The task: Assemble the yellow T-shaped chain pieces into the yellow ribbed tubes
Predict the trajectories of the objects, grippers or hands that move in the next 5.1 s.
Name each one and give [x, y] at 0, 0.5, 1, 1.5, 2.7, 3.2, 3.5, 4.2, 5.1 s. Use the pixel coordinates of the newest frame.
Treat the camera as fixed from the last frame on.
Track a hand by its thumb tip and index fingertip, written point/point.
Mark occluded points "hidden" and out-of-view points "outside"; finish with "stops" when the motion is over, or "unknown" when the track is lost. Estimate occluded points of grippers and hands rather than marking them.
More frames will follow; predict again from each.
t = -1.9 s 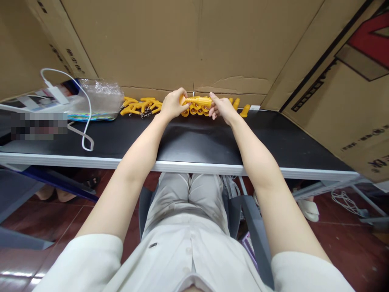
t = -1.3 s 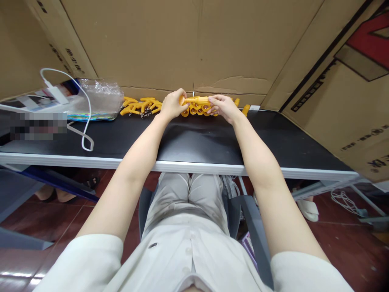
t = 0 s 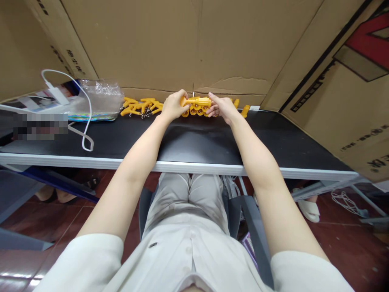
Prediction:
yellow corkscrew with ribbed tube: [198, 101] [198, 99] [197, 91] [197, 91] [192, 100] stops
yellow T-shaped corkscrew: [148, 103] [148, 103] [148, 103] [148, 103] [148, 103] [148, 103] [148, 102] [146, 88] [167, 96]
yellow ribbed tube: [245, 111] [245, 111] [245, 111] [245, 111] [245, 111] [246, 108] [244, 109] [239, 90] [197, 106]
left hand: [187, 106]/[188, 99] [185, 106]/[188, 89] unknown
right hand: [206, 85]/[206, 104] [207, 86]/[207, 98] [189, 91]/[196, 89] [193, 93]/[196, 89] [204, 98]/[203, 89] [235, 116]/[239, 110] [235, 116]/[238, 113] [235, 96]/[237, 88] [200, 114]/[197, 103]

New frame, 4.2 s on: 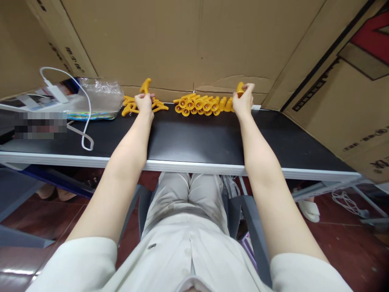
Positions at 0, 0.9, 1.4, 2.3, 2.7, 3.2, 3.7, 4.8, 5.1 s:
yellow T-shaped corkscrew: [145, 87] [168, 95] [177, 97] [182, 102] stops
yellow ribbed tube: [240, 89] [198, 105] [196, 104] [199, 103] stops
left hand: [147, 96]/[147, 91] [176, 96]/[179, 97] [178, 88]/[189, 100] [182, 107]/[185, 101] [183, 107]/[185, 99] stops
right hand: [236, 95]/[238, 87] [200, 113]/[198, 102] [201, 112]/[196, 102] [201, 97]/[204, 102] [202, 92]/[206, 103] [203, 88]/[205, 103] [198, 99]/[202, 103] [198, 94]/[203, 104] [198, 95]/[203, 102]

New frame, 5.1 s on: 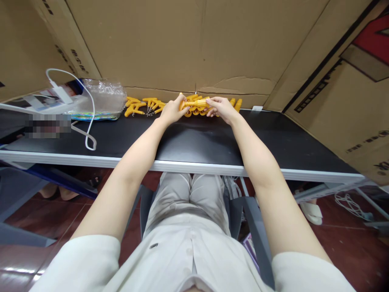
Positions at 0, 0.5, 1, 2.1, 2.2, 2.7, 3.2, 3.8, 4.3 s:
yellow T-shaped corkscrew: [184, 103] [184, 100] [212, 88] [209, 98] stops
yellow ribbed tube: [201, 103] [202, 99] [222, 94] [215, 102] stops
yellow ribbed tube: hidden hidden hidden hidden hidden [225, 109] [227, 113] [227, 116] [227, 117]
left hand: [187, 109]/[187, 102] [187, 109]/[186, 94] [178, 115]/[179, 105] [182, 118]/[180, 107] [181, 117]/[180, 107] [164, 110]/[162, 105] [157, 110]/[153, 107] [158, 98]/[160, 97] [167, 117]/[161, 110]
right hand: [200, 96]/[204, 103] [203, 91]/[207, 96] [214, 96]/[217, 86] [223, 114]/[221, 100] [221, 112]/[221, 100] [225, 106]/[221, 103] [228, 109]/[228, 103] [223, 111]/[226, 111] [221, 109]/[224, 113]

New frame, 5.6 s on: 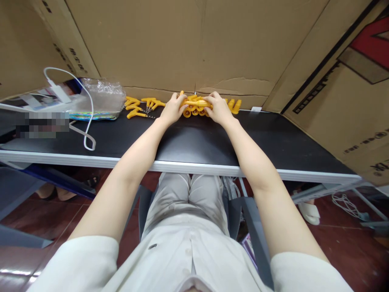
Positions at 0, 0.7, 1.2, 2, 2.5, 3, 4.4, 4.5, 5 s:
right hand: [203, 108]/[199, 101] [197, 100]/[206, 105] [203, 87]/[209, 102] [200, 101]/[208, 106] [200, 98]/[205, 104] [203, 110]/[203, 110] [205, 109]/[204, 108] [204, 110]/[204, 109] [204, 112]/[206, 111]

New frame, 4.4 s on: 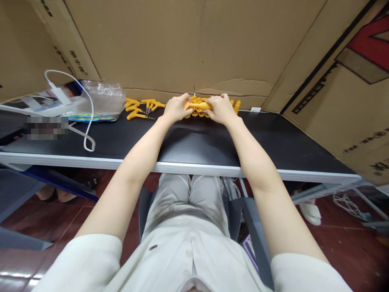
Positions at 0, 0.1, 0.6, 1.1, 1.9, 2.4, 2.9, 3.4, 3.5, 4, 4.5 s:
yellow T-shaped corkscrew: [188, 105] [188, 105] [190, 103] [189, 102] [191, 99] [193, 99] [189, 102] [205, 82] [201, 84] [199, 96] [202, 96]
yellow ribbed tube: [204, 105] [204, 105] [208, 106] [205, 103] [208, 106] [209, 106] [206, 105] [215, 89] [210, 92] [204, 99] [205, 100]
left hand: [190, 110]/[190, 102] [190, 110]/[191, 102] [191, 110]/[193, 102] [190, 108]/[191, 100] [191, 109]/[194, 99] [193, 109]/[195, 100] [192, 110]/[193, 95] [182, 104]/[183, 93] [181, 105]/[183, 95] [182, 106]/[184, 97] [182, 106]/[184, 106]
right hand: [204, 110]/[204, 109] [203, 111]/[204, 110] [203, 113]/[206, 112] [205, 108]/[202, 104] [198, 113]/[208, 113] [196, 114]/[209, 113] [205, 99]/[207, 102] [206, 86]/[208, 83] [206, 95]/[204, 87] [202, 100]/[200, 95] [224, 105]/[219, 97]

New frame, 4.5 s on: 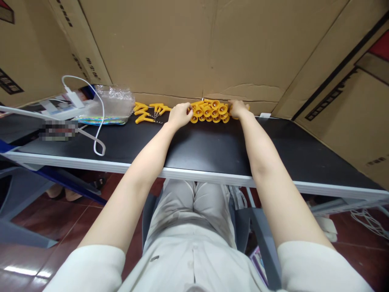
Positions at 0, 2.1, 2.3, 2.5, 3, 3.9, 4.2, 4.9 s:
yellow T-shaped corkscrew: [143, 119] [143, 119] [155, 121] [155, 122] [166, 117] [194, 107] stops
yellow ribbed tube: hidden [235, 123] [235, 123] [235, 124] [234, 125] [218, 109] [217, 111] [209, 110]
left hand: [189, 111]/[192, 111] [168, 118]/[168, 112] [172, 116]/[171, 108] [172, 121]/[167, 112] [167, 117]/[166, 111] [192, 109]/[198, 108] [192, 110]/[197, 108] [191, 111]/[193, 105]
right hand: [231, 111]/[227, 102] [233, 120]/[238, 114] [233, 120]/[238, 114] [233, 120]/[238, 114] [230, 126]/[237, 117] [217, 111]/[216, 105] [217, 114]/[214, 107] [208, 115]/[207, 109]

